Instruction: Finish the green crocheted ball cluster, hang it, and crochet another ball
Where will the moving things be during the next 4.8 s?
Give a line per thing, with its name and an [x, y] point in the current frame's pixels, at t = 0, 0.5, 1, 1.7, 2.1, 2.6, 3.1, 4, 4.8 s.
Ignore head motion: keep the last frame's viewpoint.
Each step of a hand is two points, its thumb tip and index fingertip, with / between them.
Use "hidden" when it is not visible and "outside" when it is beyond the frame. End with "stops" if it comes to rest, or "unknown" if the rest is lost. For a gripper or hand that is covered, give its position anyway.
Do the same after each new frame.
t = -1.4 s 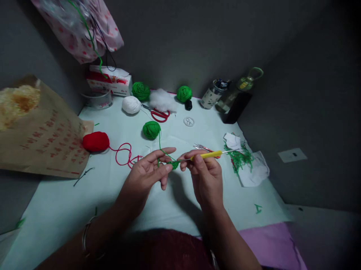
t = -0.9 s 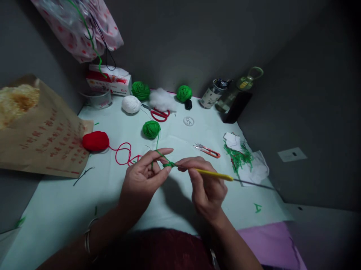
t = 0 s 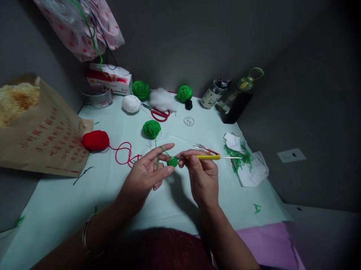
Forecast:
yellow-handled crochet hook: [206, 157] [206, 156] [206, 179] [216, 164] [214, 162] [209, 168] [209, 159] [209, 157] [215, 186]
small green crochet piece: [173, 161] [174, 165] [174, 164] [173, 162] [173, 164] [178, 168] [177, 165] [178, 166] [172, 166]
left hand: [176, 166]/[172, 145] [179, 168]/[181, 149] [177, 160]/[179, 151] [176, 158]/[175, 154] [177, 160]/[174, 158] [181, 165]/[178, 153] [179, 162]/[177, 149] [179, 166]/[178, 149] [175, 166]/[174, 149]
right hand: [191, 156]/[185, 155] [201, 154]/[192, 158] [188, 165]/[180, 160] [199, 160]/[192, 159] [197, 159]/[190, 159] [190, 163]/[183, 162] [195, 158]/[189, 158] [197, 157]/[190, 157] [190, 176]/[182, 173]

